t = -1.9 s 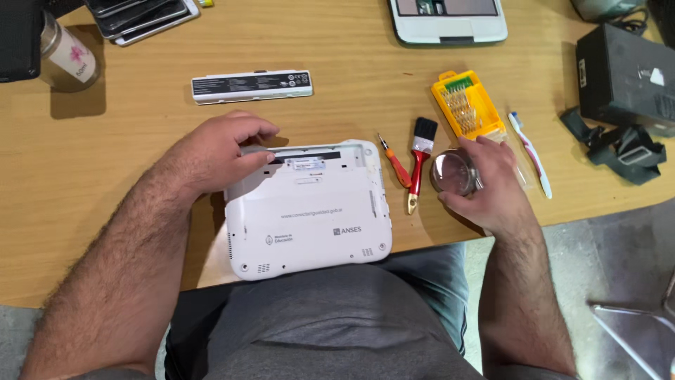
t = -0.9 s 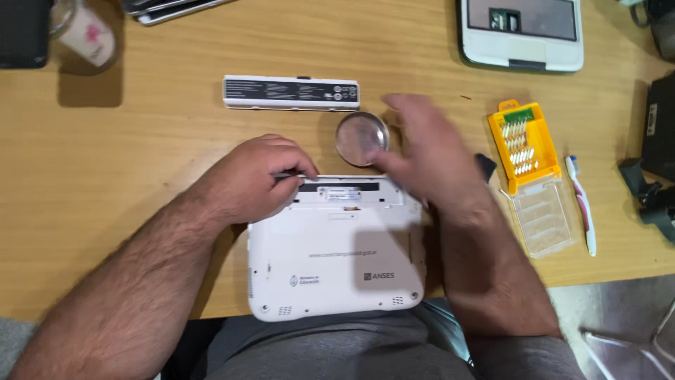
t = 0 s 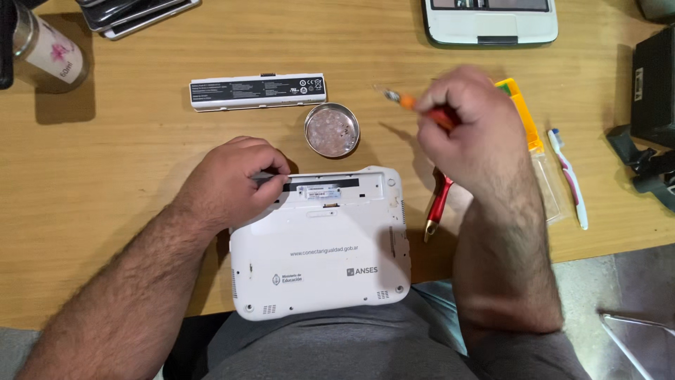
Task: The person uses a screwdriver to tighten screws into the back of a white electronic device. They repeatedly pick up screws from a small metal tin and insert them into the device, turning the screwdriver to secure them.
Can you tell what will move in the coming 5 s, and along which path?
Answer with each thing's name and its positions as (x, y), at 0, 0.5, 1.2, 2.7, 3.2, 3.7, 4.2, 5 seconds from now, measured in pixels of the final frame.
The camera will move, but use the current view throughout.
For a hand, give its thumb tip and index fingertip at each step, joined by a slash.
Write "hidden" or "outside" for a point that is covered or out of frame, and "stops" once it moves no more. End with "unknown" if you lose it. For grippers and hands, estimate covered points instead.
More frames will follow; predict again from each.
red and orange screwdriver: (420, 107) (389, 99) (379, 123) (374, 152) (382, 168) (379, 174) (378, 176) (358, 184)
white netbook: (320, 243) (327, 231) stops
small screw: hidden hidden (352, 134) (321, 171) (321, 176) (318, 177) (317, 179) hidden
left hand: (278, 180)/(283, 176) (287, 172)/(288, 167) (317, 201)/(317, 148) (324, 176)/(317, 170) (322, 178)/(320, 175) (320, 182)/(317, 173) (321, 182)/(316, 175) (330, 181)/(324, 183)
right hand: (431, 116)/(423, 110) (388, 98)/(400, 84) (366, 124)/(373, 105) (373, 156)/(383, 133) (386, 178)/(400, 154) (383, 185)/(400, 160) (381, 192)/(396, 162) (361, 202)/(357, 163)

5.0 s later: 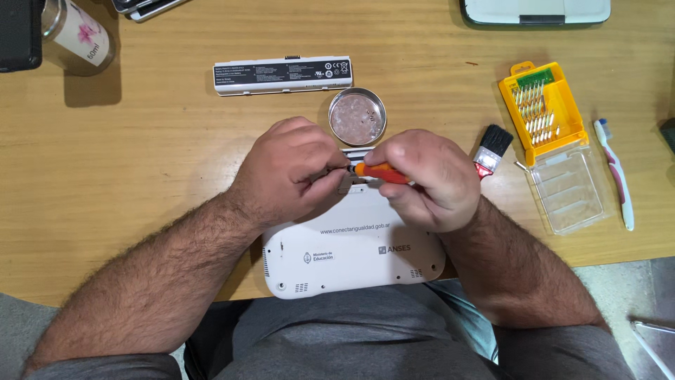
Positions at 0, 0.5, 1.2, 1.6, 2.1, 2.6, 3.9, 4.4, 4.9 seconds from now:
red and orange screwdriver: (382, 172) (428, 164) (482, 279) (466, 278) (466, 271) (458, 273) (474, 279) (461, 276) (468, 275)
left hand: (352, 168)/(345, 170) (351, 197)/(347, 168) (347, 195)/(350, 166) (346, 195)/(348, 165) (347, 196)/(348, 167) (345, 198)/(349, 166) stops
right hand: (385, 191)/(384, 148) (447, 177)/(472, 141) (481, 293)/(502, 276) (463, 291)/(480, 278) (451, 286)/(481, 272) (453, 274)/(459, 278) (459, 308)/(500, 297) (450, 289)/(473, 289) (471, 303)/(485, 289)

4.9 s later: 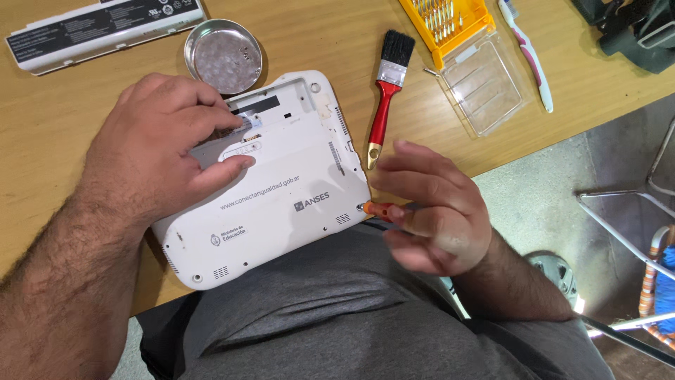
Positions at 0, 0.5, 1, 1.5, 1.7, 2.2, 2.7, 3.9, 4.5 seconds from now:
red and orange screwdriver: (381, 211) (380, 213) (376, 214) (380, 215) (375, 220) (381, 211) (378, 218) stops
right hand: (389, 240)/(401, 220) (363, 230)/(396, 222) (381, 224)/(396, 223) (362, 232)/(399, 224) (376, 229)/(396, 234) (375, 226)/(399, 217) (374, 228)/(401, 231) (373, 230)/(381, 230) (374, 245)/(390, 226)

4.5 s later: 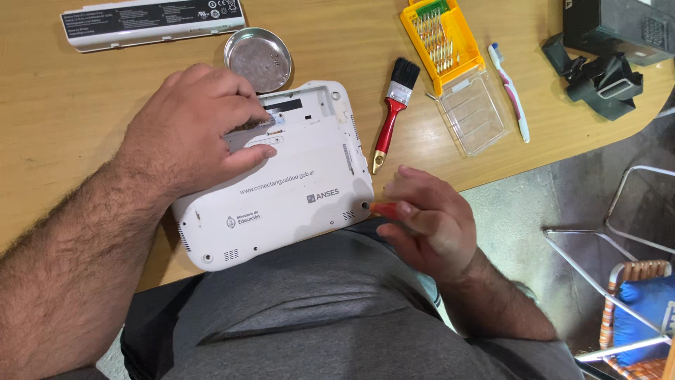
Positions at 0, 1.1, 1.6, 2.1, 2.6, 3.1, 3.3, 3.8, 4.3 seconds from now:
red and orange screwdriver: (386, 210) (388, 214) (384, 215) (385, 213) (385, 214) (411, 173) (354, 36) (324, 15) (288, 50)
left hand: (267, 156)/(266, 121) (267, 155)/(264, 124) (267, 155)/(265, 122) (267, 154)/(265, 122) (267, 155)/(265, 122) (262, 152)/(259, 108) (262, 156)/(261, 101) (248, 139)/(236, 91) (252, 147)/(237, 99)
right hand: (383, 233)/(400, 214) (391, 221)/(406, 224) (379, 222)/(399, 225) (384, 220)/(401, 223) (381, 221)/(406, 227) (441, 185)/(452, 164) (368, 21)/outside (345, 2)/outside (305, 49)/(300, 29)

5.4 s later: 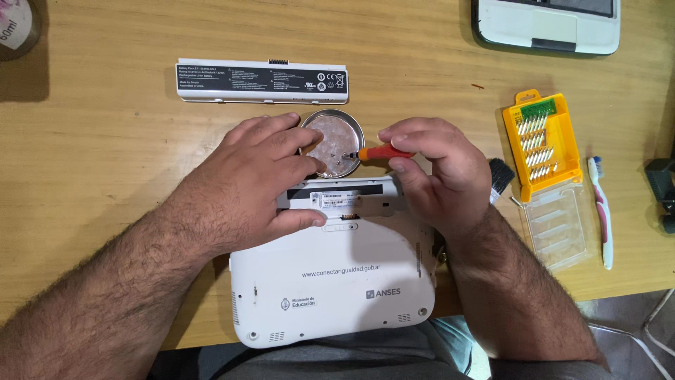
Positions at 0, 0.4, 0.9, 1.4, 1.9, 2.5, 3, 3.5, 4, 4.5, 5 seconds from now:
red and orange screwdriver: (381, 153) (393, 168) (383, 187) (375, 198) (367, 205) (362, 218) (363, 220) (370, 237) outside outside outside
white netbook: (332, 261) (332, 261) (332, 261) (332, 261) (332, 261) (332, 261) (332, 261) (332, 261) (340, 242) (346, 237) (346, 237)
small screw: (344, 157) (334, 181) (325, 193) (320, 201) (320, 208) hidden hidden hidden outside outside outside
left hand: (320, 225)/(315, 171) (326, 208)/(327, 160) (326, 201)/(327, 186) (319, 196)/(315, 200) (319, 201)/(319, 198) (323, 212)/(315, 210) (329, 216)/(325, 212) (330, 245)/(324, 203) (281, 204)/(273, 189) (275, 205)/(278, 182) (272, 206)/(279, 180)
right hand: (394, 154)/(396, 143) (427, 174)/(437, 153) (415, 195)/(428, 179) (412, 208)/(421, 194) (396, 217)/(401, 203) (378, 235)/(387, 215) (383, 229)/(394, 211) (394, 243)/(400, 231) outside outside outside

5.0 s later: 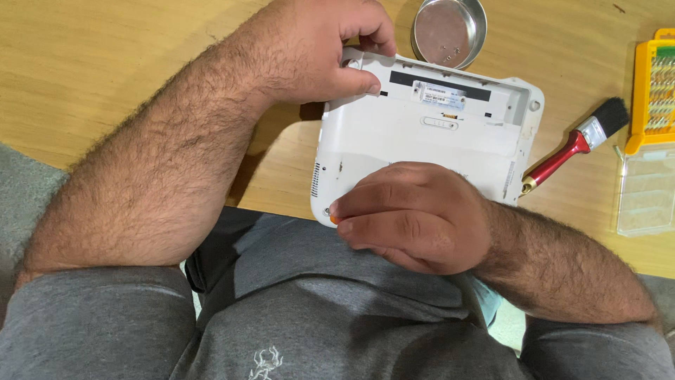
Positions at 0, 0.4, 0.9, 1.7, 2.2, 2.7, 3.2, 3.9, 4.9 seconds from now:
red and orange screwdriver: (334, 218) (331, 215) (323, 235) (327, 219) (330, 236) (327, 217) (320, 232) (329, 224) (330, 234)
left hand: (370, 85)/(385, 56) (371, 85)/(384, 57) (372, 92)/(386, 60) (339, 36)/(358, 41) (346, 48)/(355, 53) stops
right hand: (364, 239)/(343, 227) (364, 237)/(337, 224) (311, 264)/(336, 252) (323, 252)/(328, 224) (318, 249)/(329, 232) (336, 252)/(336, 231) (336, 238)/(319, 238) (327, 257)/(338, 235) (327, 230)/(350, 232)

